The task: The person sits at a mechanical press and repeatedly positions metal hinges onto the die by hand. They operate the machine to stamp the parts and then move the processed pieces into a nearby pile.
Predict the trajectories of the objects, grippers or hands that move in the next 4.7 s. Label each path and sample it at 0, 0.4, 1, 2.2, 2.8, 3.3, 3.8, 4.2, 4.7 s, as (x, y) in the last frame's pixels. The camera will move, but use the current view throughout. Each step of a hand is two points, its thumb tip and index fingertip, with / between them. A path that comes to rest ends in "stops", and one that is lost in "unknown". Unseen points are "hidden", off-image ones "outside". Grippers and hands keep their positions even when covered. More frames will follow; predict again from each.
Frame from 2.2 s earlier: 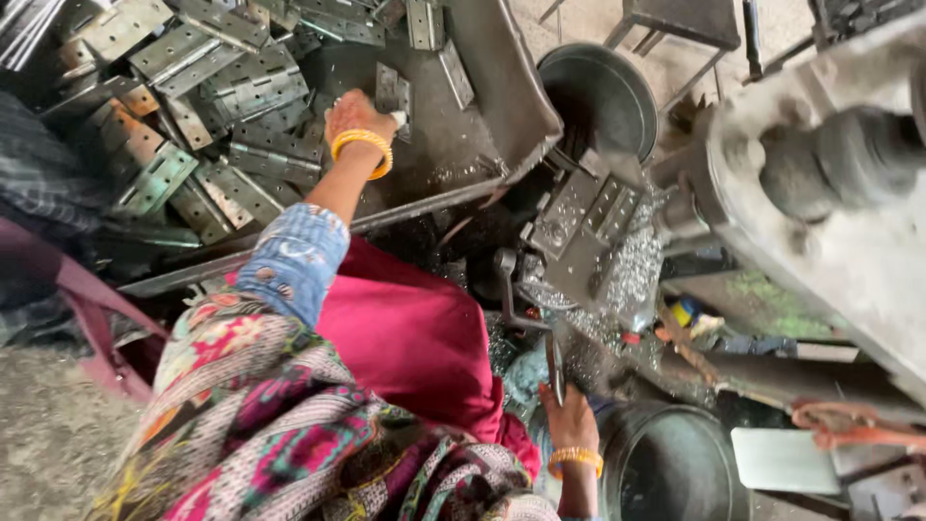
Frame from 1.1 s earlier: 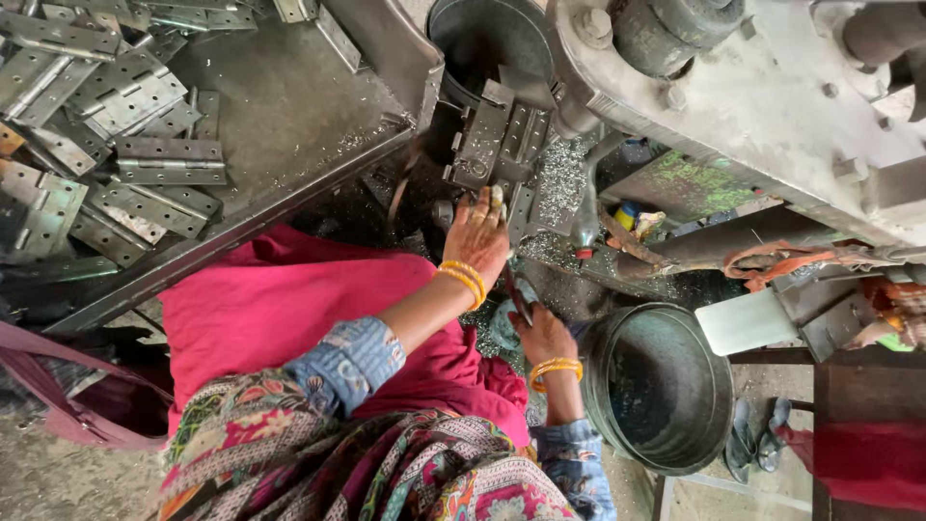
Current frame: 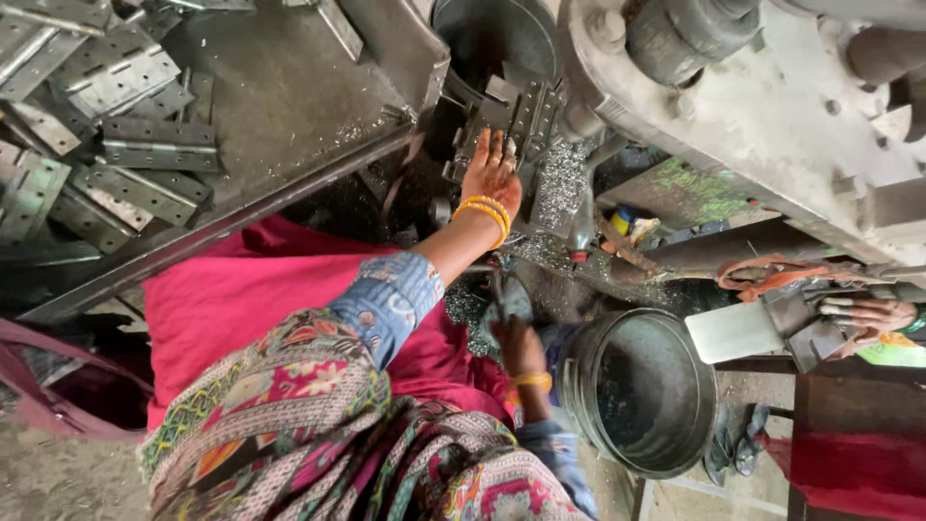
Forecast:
metal press lever handle: (499, 301) (496, 303) (499, 293) (517, 308) (516, 315) (514, 306) (509, 291) (520, 293) (526, 305)
steel butt hinge: (519, 168) (526, 142) (526, 124) (532, 187) (541, 186) (537, 143) (536, 125) (542, 133) (523, 140)
left hand: (499, 183)/(504, 156) (504, 172)/(509, 144) (502, 169)/(505, 142) (517, 212)/(505, 197) (522, 225)/(520, 181) (499, 187)/(505, 162) (482, 154)/(485, 126) (511, 171)/(516, 149) (463, 154)/(460, 127)
right hand: (497, 318)/(511, 323) (495, 321)/(510, 324) (496, 319)/(513, 323) (511, 323)/(527, 324) (506, 336)/(517, 343) (511, 322)/(522, 330) (504, 319)/(518, 325) (515, 314)/(530, 322) (553, 302)/(567, 295)

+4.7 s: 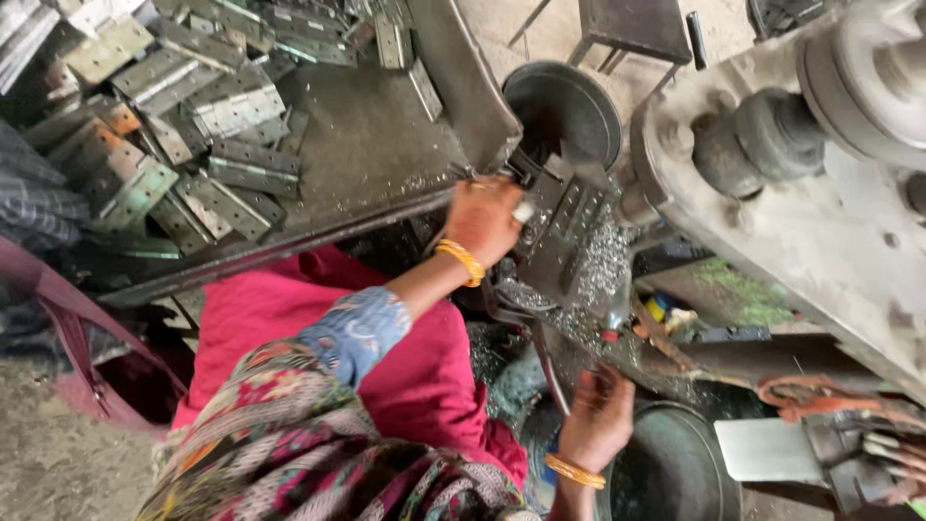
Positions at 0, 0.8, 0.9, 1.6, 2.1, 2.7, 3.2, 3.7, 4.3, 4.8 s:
metal press lever handle: (550, 369) (550, 369) (550, 369) (524, 356) (522, 349) (519, 356) (530, 348) (540, 365) (536, 366) (536, 359)
steel butt hinge: (574, 216) (574, 216) (574, 216) (574, 216) (600, 187) hidden hidden hidden hidden hidden
steel butt hinge: (425, 90) (380, 149) (403, 152) (561, 248) (563, 232) (565, 213) (569, 206) (551, 248) (549, 270) (552, 271)
left hand: (511, 218)/(512, 194) (388, 160)/(388, 137) (404, 157)/(406, 136) (546, 259)/(543, 235) (546, 246)/(552, 221) (540, 240)/(543, 222) (522, 214)/(527, 199) (519, 230)/(523, 202) (541, 272)/(551, 246) (536, 292)/(530, 260)
right hand: (579, 374)/(594, 370) (575, 372)/(586, 375) (577, 365)/(586, 372) (532, 368)/(530, 385) (527, 365)/(528, 392) (523, 371)/(514, 396) (542, 369)/(545, 399) (577, 365)/(592, 367) (570, 356)/(576, 359) (569, 359)/(564, 362)

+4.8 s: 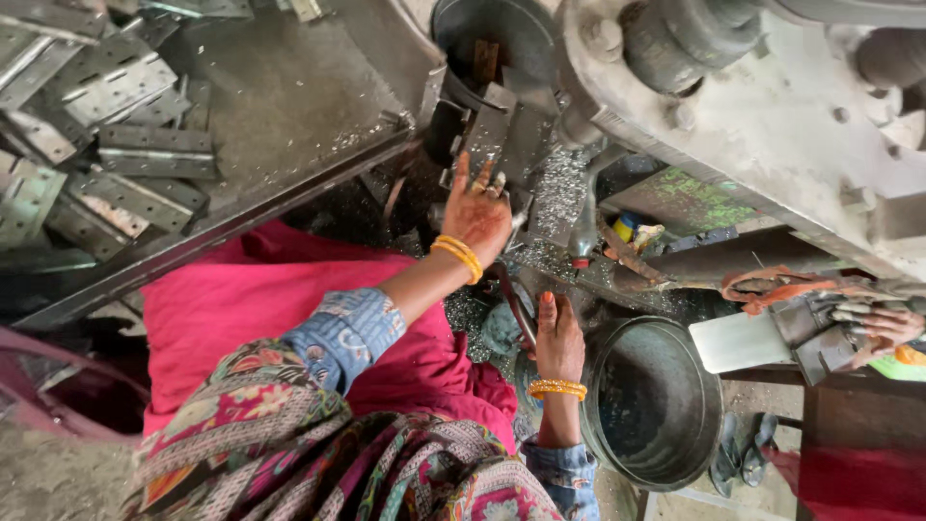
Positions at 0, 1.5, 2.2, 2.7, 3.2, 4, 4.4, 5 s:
metal press lever handle: (517, 304) (503, 293) (499, 305) (504, 303) (547, 312) (539, 306) stops
steel butt hinge: (512, 210) (513, 179) (517, 166) (523, 152) (569, 150) (541, 147) stops
steel butt hinge: hidden hidden hidden hidden hidden (206, 166) (243, 140) (524, 208)
left hand: (507, 237)/(496, 204) (497, 212)/(493, 201) (499, 200)/(498, 184) (485, 159)/(478, 134) (528, 173)/(536, 154) (179, 156)/(181, 151) (243, 142)/(227, 123) (514, 226)/(517, 201)
right hand: (548, 298)/(546, 303) (518, 309)/(519, 331) (505, 323)/(511, 336) (513, 319)/(520, 342) (548, 315)/(549, 344) (568, 296)/(585, 300) (564, 289)/(569, 294) (572, 284)/(578, 285)

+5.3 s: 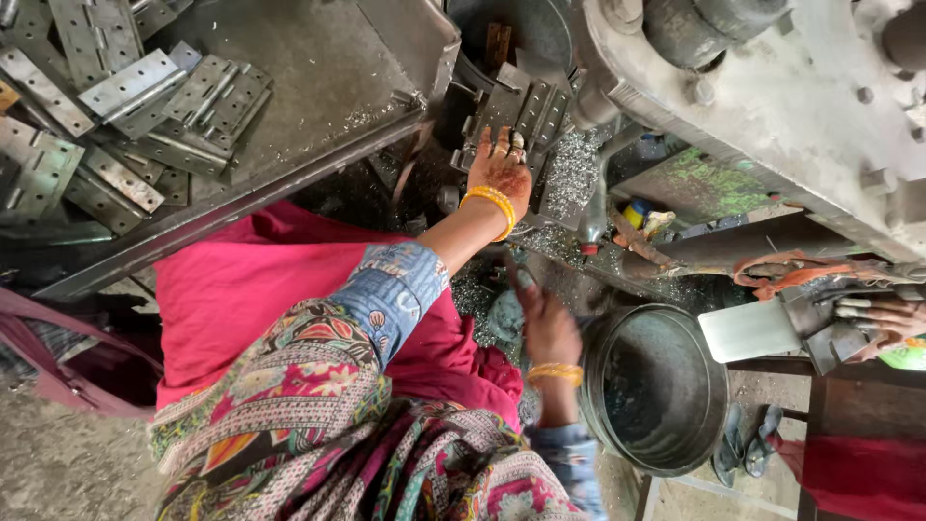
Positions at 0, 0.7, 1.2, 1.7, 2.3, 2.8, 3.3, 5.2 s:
metal press lever handle: (517, 282) (514, 291) (520, 288) (530, 296) (532, 290) (506, 287) (509, 292) (505, 306)
steel butt hinge: (541, 114) (552, 95) hidden hidden hidden hidden hidden hidden
steel butt hinge: (519, 168) (529, 153) (541, 124) (531, 188) (511, 176) (527, 168) (521, 150) (532, 130)
left hand: (514, 181)/(515, 160) (490, 148)/(489, 124) (516, 129)/(506, 99) (501, 221)/(506, 198) (511, 197)/(504, 194) (515, 187)/(511, 170) (492, 166)/(497, 144) (280, 115)/(265, 92)
right hand: (527, 293)/(538, 304) (525, 306)/(520, 325) (525, 307)/(526, 327) (569, 288)/(577, 287) (559, 271)/(569, 272) (503, 305)/(508, 325) (511, 302)/(518, 318) (574, 303)/(575, 299)

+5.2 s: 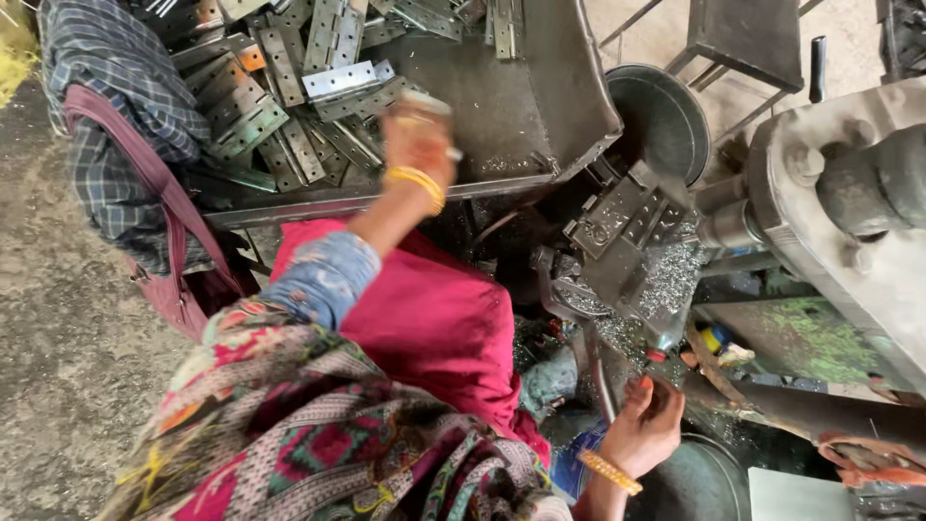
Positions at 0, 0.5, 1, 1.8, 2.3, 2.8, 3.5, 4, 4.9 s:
metal press lever handle: (599, 376) (599, 376) (599, 376) (669, 402) (601, 351) (577, 361) (578, 359) (585, 364) (593, 359)
steel butt hinge: (660, 224) (660, 224) (660, 224) (660, 224) (660, 224) (673, 201) hidden hidden hidden
steel butt hinge: (424, 113) (437, 129) (597, 248) (614, 258) (627, 255) (638, 245) (658, 222) (634, 258) (639, 255)
left hand: (448, 132)/(444, 110) (443, 151)/(448, 136) (602, 273)/(608, 241) (614, 265)/(610, 250) (614, 274)/(610, 258) (615, 254)/(618, 237) (619, 214)/(621, 184) (601, 263)/(620, 246) (613, 271)/(609, 255)
right hand: (651, 390)/(651, 388) (640, 355)/(643, 366) (566, 300)/(593, 279) (646, 325)/(679, 302) (598, 371)/(611, 381) (570, 383)/(571, 395) (566, 379)/(566, 394) (590, 379)/(598, 388) (598, 368)/(607, 366)

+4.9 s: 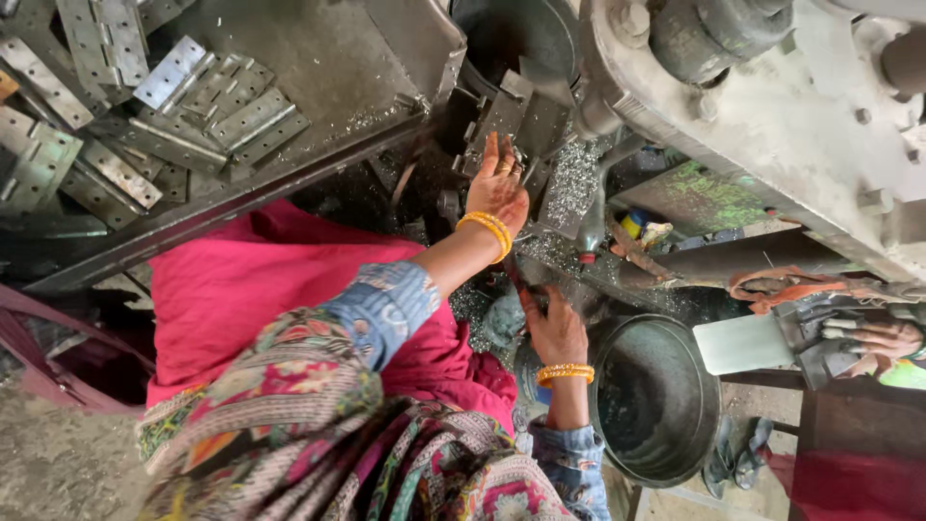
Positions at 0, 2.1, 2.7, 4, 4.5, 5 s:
metal press lever handle: (521, 292) (503, 301) (523, 301) (517, 302) (504, 307) (518, 296)
steel butt hinge: (527, 177) (529, 133) (535, 150) (547, 121) (550, 109) hidden
steel butt hinge: (260, 127) (260, 127) (262, 141) (522, 177) (527, 165) (550, 143)
left hand: (512, 201)/(506, 186) (493, 137)/(502, 105) (256, 151)/(237, 117) (521, 204)/(512, 191) (515, 184)/(523, 156) (517, 150)/(504, 120)
right hand: (528, 298)/(539, 293) (499, 321)/(510, 334) (542, 305)/(556, 304) (506, 317)/(516, 326) (504, 330)/(507, 331) (510, 316)/(523, 328)

